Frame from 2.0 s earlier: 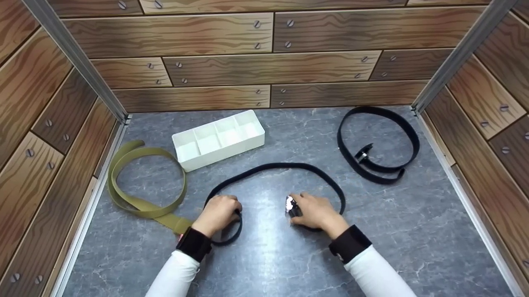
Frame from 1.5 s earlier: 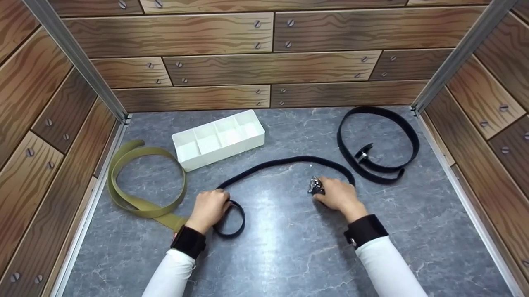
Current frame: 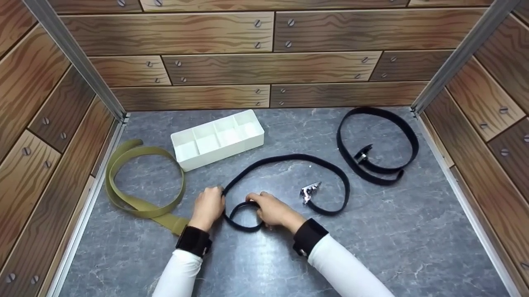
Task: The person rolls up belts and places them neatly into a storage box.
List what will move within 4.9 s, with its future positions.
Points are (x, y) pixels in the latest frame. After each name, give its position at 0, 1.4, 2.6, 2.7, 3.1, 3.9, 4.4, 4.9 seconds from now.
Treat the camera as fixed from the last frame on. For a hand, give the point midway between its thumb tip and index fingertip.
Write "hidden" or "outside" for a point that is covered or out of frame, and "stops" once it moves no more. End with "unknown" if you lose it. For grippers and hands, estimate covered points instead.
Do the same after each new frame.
left hand: (232, 197) (238, 200) (246, 202) stops
right hand: (261, 208) (254, 209) (261, 221) (261, 221) (261, 220) (262, 209) (257, 204) (260, 201)

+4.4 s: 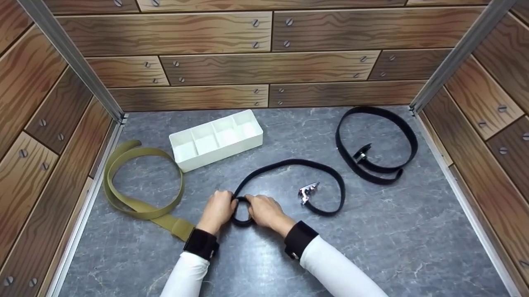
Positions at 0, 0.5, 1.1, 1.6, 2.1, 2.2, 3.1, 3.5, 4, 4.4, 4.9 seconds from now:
black belt with ornate silver buckle: (271, 167) (271, 166) (270, 169) (267, 173) (267, 176) (266, 178) (262, 179) (261, 180) (259, 179) stops
left hand: (244, 203) (242, 203) (247, 201) (249, 201) (253, 201) stops
right hand: (256, 205) (260, 201) (262, 206) (264, 201) (268, 203) (268, 202) (271, 201) (274, 207) (271, 202) (274, 208) (272, 201)

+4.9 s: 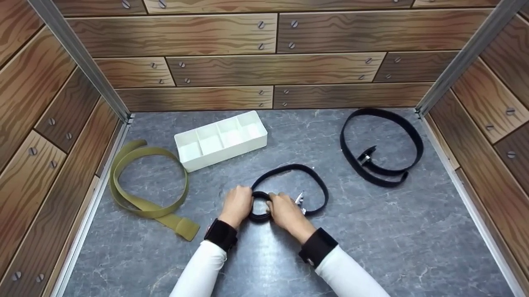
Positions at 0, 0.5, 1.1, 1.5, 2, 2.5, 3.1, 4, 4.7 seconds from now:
black belt with ornate silver buckle: (260, 179) (259, 174) (256, 171) (254, 171) (253, 190) (255, 194) (261, 193) stops
left hand: (257, 198) (251, 198) (245, 199) (247, 200) (248, 200) (255, 201) (258, 201) stops
right hand: (276, 202) (310, 200) (345, 191) (323, 184) (267, 199) (270, 199) (276, 202) stops

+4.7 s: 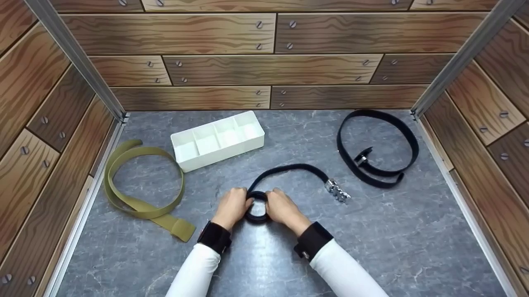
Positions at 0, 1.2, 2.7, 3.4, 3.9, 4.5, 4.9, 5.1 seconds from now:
right hand: (274, 204) (273, 201) (276, 205) (289, 187) (284, 191) (277, 200) (277, 198) (278, 204)

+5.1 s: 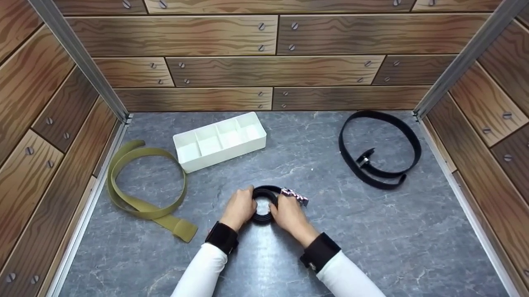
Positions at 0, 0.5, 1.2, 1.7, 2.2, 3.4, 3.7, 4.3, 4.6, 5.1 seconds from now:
black belt with ornate silver buckle: (264, 193) (264, 194) (264, 193) (266, 195) (268, 193) (266, 187) (260, 186) (222, 172) (198, 159) (183, 141)
left hand: (261, 200) (262, 201) (264, 200) (264, 202) (270, 193) (271, 187) (264, 186) (227, 171) (203, 158) (189, 140)
right hand: (280, 205) (280, 201) (282, 204) (283, 209) (286, 195) (279, 187) (273, 187) (275, 194) (292, 193) unknown

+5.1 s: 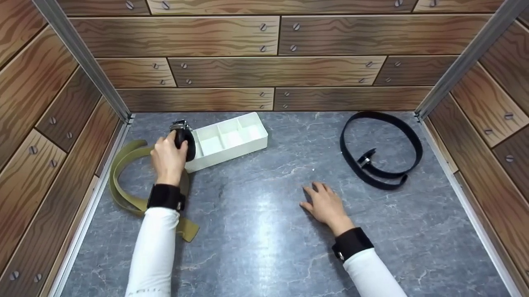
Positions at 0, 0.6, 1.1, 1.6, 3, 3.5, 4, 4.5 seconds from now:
black belt with dark buckle: (381, 116) (381, 116) (381, 116) (381, 116) (366, 123) (341, 132) (332, 133) (328, 135)
left hand: (191, 140) (197, 139) (200, 145) (202, 144) (257, 201) (272, 208) (278, 204) (269, 204)

